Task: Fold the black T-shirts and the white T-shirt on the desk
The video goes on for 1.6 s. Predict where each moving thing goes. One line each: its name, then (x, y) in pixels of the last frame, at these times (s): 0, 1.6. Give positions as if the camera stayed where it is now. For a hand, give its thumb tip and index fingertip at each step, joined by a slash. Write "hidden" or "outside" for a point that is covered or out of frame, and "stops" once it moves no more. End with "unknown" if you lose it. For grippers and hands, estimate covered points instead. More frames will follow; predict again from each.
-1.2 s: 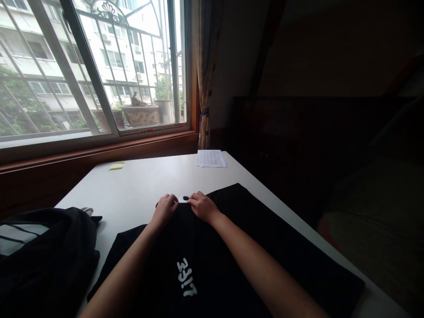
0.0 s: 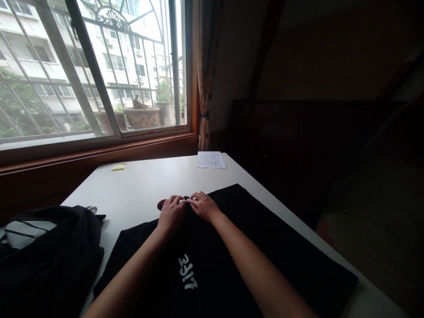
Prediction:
left hand: (183, 207)/(189, 203) (189, 214)/(186, 202)
right hand: (191, 205)/(186, 201) (236, 212)/(233, 200)

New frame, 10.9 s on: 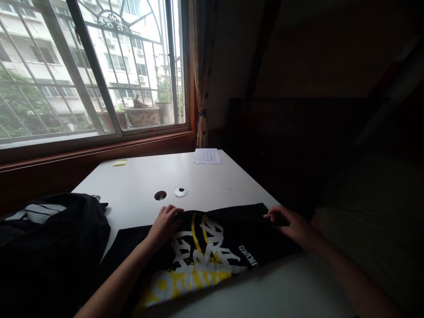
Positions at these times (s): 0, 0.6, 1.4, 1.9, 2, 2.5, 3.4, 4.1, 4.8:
black T-shirt with white and yellow print: (202, 250) (201, 248) (203, 250) (204, 253) (204, 254) (205, 253) (205, 262) (204, 263) (202, 264)
left hand: (181, 220)/(184, 212) (183, 217)/(184, 210) (193, 216)/(197, 208) (204, 230)/(208, 214) (203, 231)/(208, 214) (214, 296)/(218, 272) (195, 249)/(201, 240) (188, 258)/(196, 241) unknown
right hand: (271, 223)/(269, 216) (261, 198)/(263, 195) (273, 222)/(272, 204) (283, 228)/(279, 209) (288, 229)/(282, 211) (293, 235)/(285, 220) (286, 232)/(284, 226) (288, 235)/(285, 227) (287, 235)/(287, 230)

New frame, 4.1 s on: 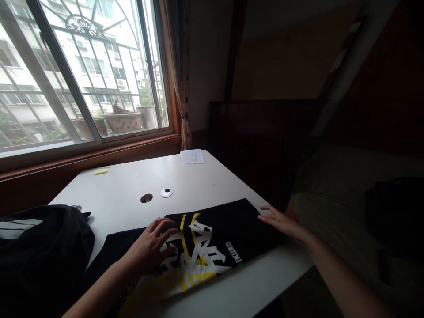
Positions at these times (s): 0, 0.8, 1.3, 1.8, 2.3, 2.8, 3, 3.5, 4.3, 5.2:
right hand: (259, 216)/(258, 210) (259, 217)/(260, 213) (244, 205)/(244, 201) (247, 205)/(243, 200) (237, 195)/(235, 189) (253, 234)/(249, 230) (241, 247)/(236, 243) (243, 252)/(242, 256) (220, 272)/(219, 273) (272, 222)/(270, 218)

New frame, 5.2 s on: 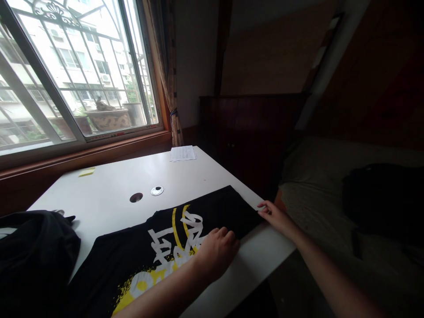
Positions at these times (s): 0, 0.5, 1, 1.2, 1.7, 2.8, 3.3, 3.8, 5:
left hand: (233, 250)/(233, 250) (224, 230)/(226, 215) (224, 238)/(227, 218) (225, 238)/(227, 216) (207, 245)/(214, 226) (149, 234)/(153, 215) (124, 230)/(126, 217) (126, 233)/(123, 232) (112, 236)/(115, 232)
right hand: (260, 212)/(258, 208) (253, 207)/(253, 208) (245, 207)/(248, 205) (245, 206)/(243, 198) (247, 206)/(244, 197) (225, 203)/(224, 192) (228, 196)/(228, 187) (233, 195)/(233, 188) (213, 194)/(209, 192)

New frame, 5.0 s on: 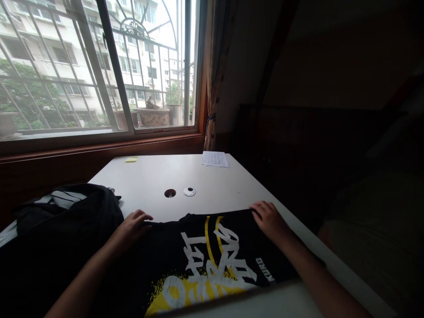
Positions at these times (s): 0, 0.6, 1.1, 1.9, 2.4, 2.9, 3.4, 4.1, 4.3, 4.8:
black T-shirt with white and yellow print: (211, 255) (208, 257) (209, 255) (208, 256) (207, 257) (202, 254) (200, 253) (208, 255) stops
left hand: (151, 225)/(153, 222) (145, 222)/(140, 226) (138, 223)/(134, 226) (166, 230)/(167, 214) (163, 229)/(161, 214) (162, 228)/(160, 214) stops
right hand: (254, 212)/(247, 208) (189, 224)/(189, 218) (192, 215)/(186, 218) (189, 218)/(189, 216) (190, 217)/(189, 215) (190, 216)/(189, 215) (190, 216)/(189, 215) (209, 207)/(206, 200) (241, 207)/(238, 197) (284, 235)/(281, 221)

